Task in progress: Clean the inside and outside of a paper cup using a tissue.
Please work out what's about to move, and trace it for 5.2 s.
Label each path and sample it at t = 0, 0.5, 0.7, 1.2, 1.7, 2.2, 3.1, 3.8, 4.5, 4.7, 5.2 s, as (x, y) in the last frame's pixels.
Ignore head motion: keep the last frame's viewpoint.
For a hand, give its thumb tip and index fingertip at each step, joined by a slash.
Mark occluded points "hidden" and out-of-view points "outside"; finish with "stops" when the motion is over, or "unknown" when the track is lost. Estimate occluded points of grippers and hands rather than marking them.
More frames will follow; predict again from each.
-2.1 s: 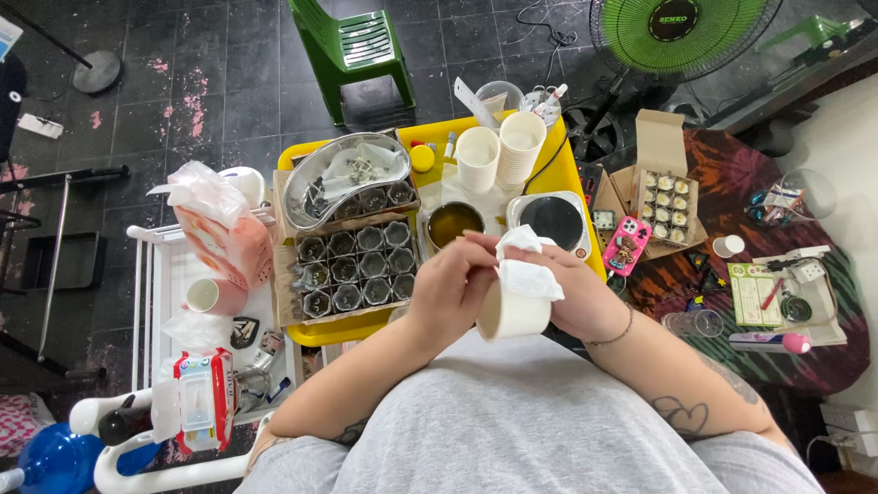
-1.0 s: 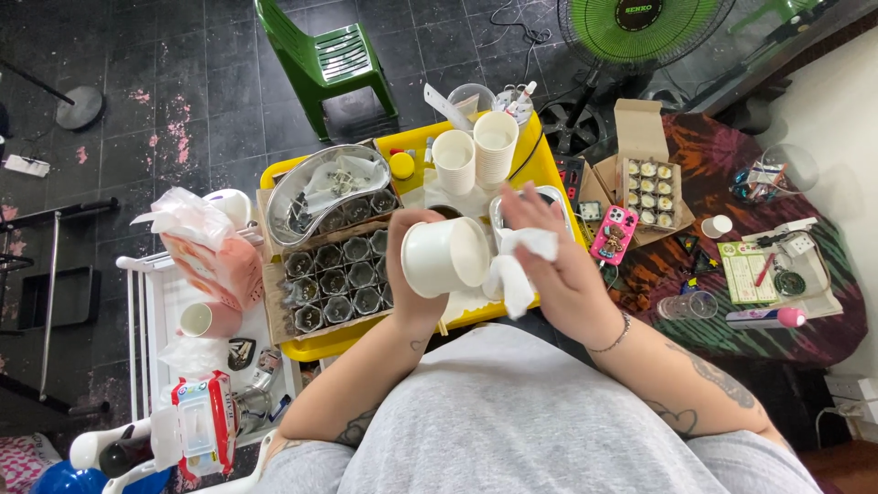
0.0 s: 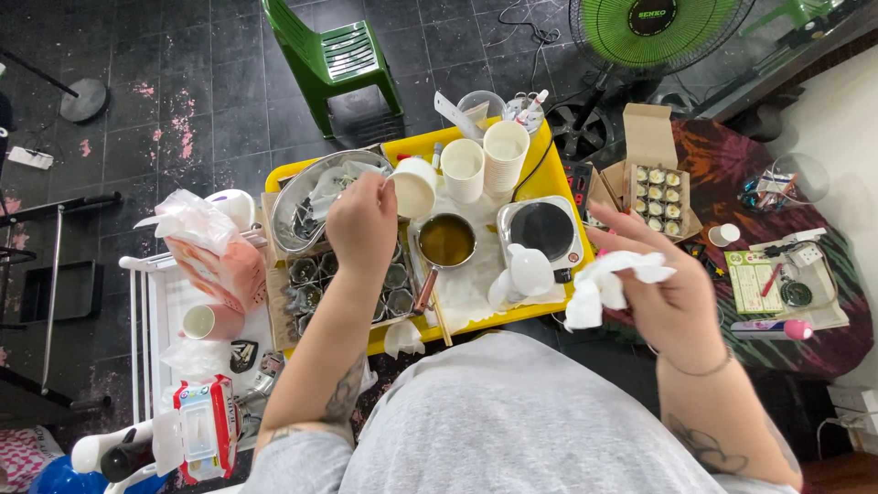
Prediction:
white tissue: (606, 280) (687, 290) (680, 291) (661, 290) (651, 287) (624, 290) (604, 285) (604, 281) (599, 292) (572, 305) hidden
white paper cup: (410, 188) (431, 188) (433, 187) (432, 192) hidden hidden (422, 186) stops
white paper cup: (462, 159) (462, 159) (462, 159) (462, 159) (462, 159) (463, 150) (458, 149) (459, 142) (456, 125) (470, 165) (496, 194)
white spray bottle: (525, 273) (525, 273) (525, 273) (525, 273) (525, 273) (525, 273) (525, 273) (525, 273) (525, 273) (525, 273) (511, 262)
left hand: (390, 187)/(384, 186) (414, 180)/(416, 180) (416, 179)/(417, 180) (414, 182)/(414, 180) (478, 173)/(461, 125) (481, 170)/(456, 111) (468, 169)/(471, 129) (470, 165)/(465, 130) (470, 148)/(468, 101) (476, 190)/(505, 145) (494, 224)/(529, 213)
right hand: (619, 266)/(592, 236) (697, 279)/(676, 261) (690, 281)/(669, 263) (672, 280)/(651, 266) (659, 276)/(637, 265) (644, 277)/(620, 270) (632, 273)/(608, 267) (629, 272)/(606, 265) (615, 275)/(598, 261) (573, 295)/(554, 278) (496, 295)/(500, 238)

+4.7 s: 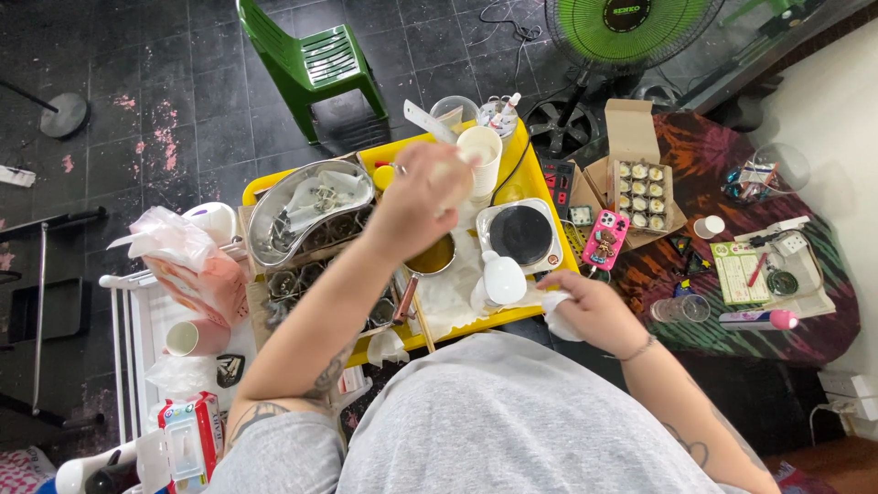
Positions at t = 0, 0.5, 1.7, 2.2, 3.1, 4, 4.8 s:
white tissue: (558, 316) hidden hidden (581, 256) (484, 297) hidden hidden
white paper cup: (447, 181) (476, 208) (475, 211) (456, 239) (463, 279) (472, 289) (451, 277)
white spray bottle: (502, 281) (490, 284) (491, 279) (470, 356) stops
left hand: (453, 208)/(478, 164) (473, 241)/(506, 233) (476, 243)/(502, 230) (481, 269)/(413, 202) (461, 353)/(462, 292) (489, 308)/(438, 327) (456, 293)/(438, 313)
right hand: (559, 306)/(539, 289) (480, 312)/(482, 253) (475, 301)/(490, 242) (589, 274)/(611, 228) (459, 324)/(463, 315) (444, 304)/(461, 296) (441, 279)/(457, 269)

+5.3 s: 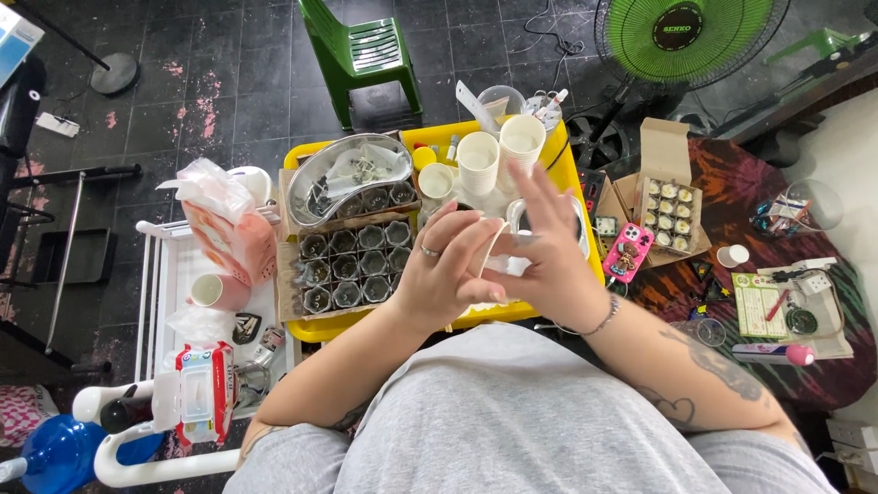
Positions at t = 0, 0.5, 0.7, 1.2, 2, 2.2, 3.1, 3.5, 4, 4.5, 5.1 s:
white tissue: (505, 263) (516, 256) (516, 263) (518, 263) (520, 263) (519, 260) (519, 247) (518, 241) (556, 244) (550, 225) (537, 258)
white paper cup: (483, 250) (478, 249) (478, 256) (486, 237) (482, 265) (477, 268) (473, 284) (477, 269) (492, 285) (507, 261) (501, 251)
left hand: (511, 297)/(502, 261) (507, 314)/(453, 212) (455, 285)/(455, 233) (461, 243)/(478, 193) (480, 277)/(474, 222) (463, 241)/(463, 217) (455, 228)/(484, 240) (476, 266)/(482, 223) (474, 238)/(499, 245) (477, 245)/(500, 217) (473, 240)/(487, 202)
right hand: (482, 280)/(481, 253) (491, 274)/(482, 249) (486, 284)/(478, 254) (504, 256)/(518, 243) (487, 279)/(479, 250) (492, 272)/(503, 257) (499, 280)/(495, 271) (485, 277)/(491, 251) (555, 251)/(553, 230) (550, 234)/(544, 223) (532, 266)/(549, 261)

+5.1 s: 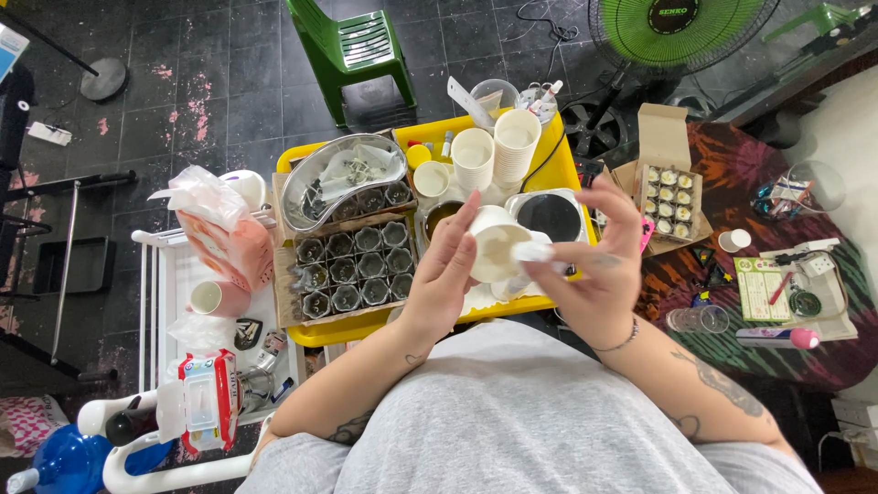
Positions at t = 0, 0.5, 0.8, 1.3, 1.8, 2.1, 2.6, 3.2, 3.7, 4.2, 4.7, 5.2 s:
white tissue: (532, 254) (527, 236) (524, 225) (490, 284) (518, 241) (516, 248) (536, 239) (520, 244) (530, 241) (539, 248) (528, 255) (596, 261)
white paper cup: (497, 247) (494, 244) (483, 234) (498, 252) (504, 273) (505, 288) (515, 260) (519, 290) (499, 282) (488, 239) (467, 230) (449, 174)
left hand: (467, 237)/(480, 198) (486, 251)/(486, 210) (453, 226)/(465, 187) (469, 231)/(483, 197) (525, 310)/(459, 195) (525, 334)/(460, 200) (519, 302)/(455, 186) (521, 321)/(449, 232) (495, 326)/(480, 219) (507, 276)/(476, 212) (489, 264)/(456, 202) (449, 189)/(444, 149)
right hand: (527, 262)/(544, 256) (491, 263)/(507, 260) (530, 234)/(528, 239) (486, 289)/(492, 277) (523, 246)/(520, 239) (523, 250)/(516, 252) (542, 245)/(538, 235) (530, 248)/(525, 247) (538, 246)/(542, 251) (543, 249)/(561, 246) (531, 261)/(541, 260) (613, 255)/(607, 254)

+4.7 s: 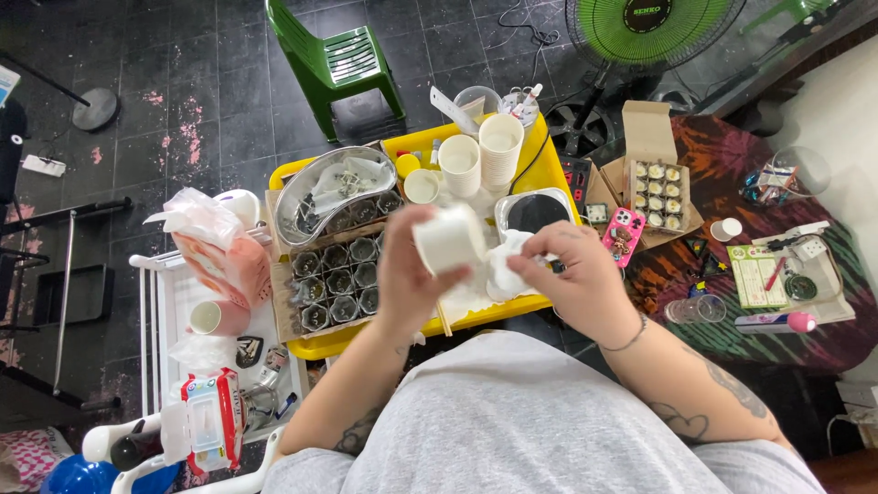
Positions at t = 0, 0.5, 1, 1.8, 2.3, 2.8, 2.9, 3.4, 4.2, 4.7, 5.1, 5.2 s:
white tissue: (510, 261) (581, 261) (596, 249) (577, 251) (577, 252) (576, 245) (576, 240) (559, 222) hidden hidden hidden hidden
white paper cup: (449, 240) (432, 183) (432, 182) hidden hidden hidden hidden hidden hidden hidden (422, 183) (422, 183)
white paper cup: (460, 155) (460, 155) (460, 155) (467, 150) (466, 141) (464, 143) (462, 143) (458, 136) (489, 160) (496, 186) (526, 204) (501, 182)
white paper cup: hidden hidden hidden hidden hidden hidden hidden (462, 169) (509, 177) (524, 176) (511, 171) (494, 145)
left hand: (472, 273)/(435, 214) (434, 198)/(426, 159) (432, 185)/(419, 147) (470, 184)/(453, 139) (472, 175)/(452, 141) (467, 177)/(440, 144) (466, 176)/(439, 143) (463, 170)/(440, 136) (492, 197)/(479, 159) (466, 222)/(492, 170) (501, 241)/(497, 192) (479, 219)/(471, 169)
right hand: (513, 266)/(524, 264) (597, 254)/(591, 254) (612, 242)/(607, 243) (594, 244)/(590, 245) (594, 246)/(589, 249) (592, 238)/(589, 243) (591, 231)/(587, 236) (562, 221)/(567, 207) (492, 205)/(508, 140) (509, 210)/(524, 146) (513, 199)/(521, 138) (510, 211)/(535, 129)

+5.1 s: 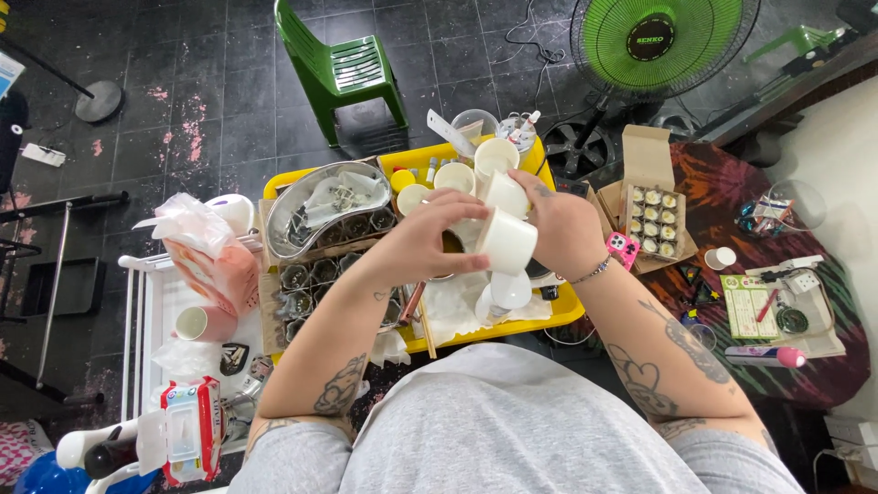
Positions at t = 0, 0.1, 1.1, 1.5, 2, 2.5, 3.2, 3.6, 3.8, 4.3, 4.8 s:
white tissue: hidden hidden hidden hidden hidden hidden (561, 275) (520, 283) (489, 289) (431, 300) (432, 293)
white paper cup: (506, 242) (482, 219) (462, 219) (465, 216) (497, 225) (499, 228) (478, 261) (468, 299) (461, 296) (434, 294) (431, 295)
white paper cup: (505, 195) (489, 168) (457, 178) stops
left hand: (486, 269)/(487, 218) (466, 245)/(463, 194) (456, 246)/(449, 211) (460, 245)/(476, 189) (488, 249)/(506, 217) (501, 254)/(509, 218) (489, 293)/(479, 234) (484, 327)/(476, 273) (474, 315)/(449, 298) (453, 311)/(409, 300) (456, 327)/(400, 283)
right hand: (504, 225)/(514, 165) (500, 237)/(528, 157) (550, 248)/(577, 198) (501, 324)/(501, 243) (488, 315)/(499, 258) (487, 311)/(497, 264) (577, 293)/(597, 258) (478, 318)/(462, 306) (458, 325)/(449, 316) (428, 338)/(433, 307) (405, 378)/(414, 303)

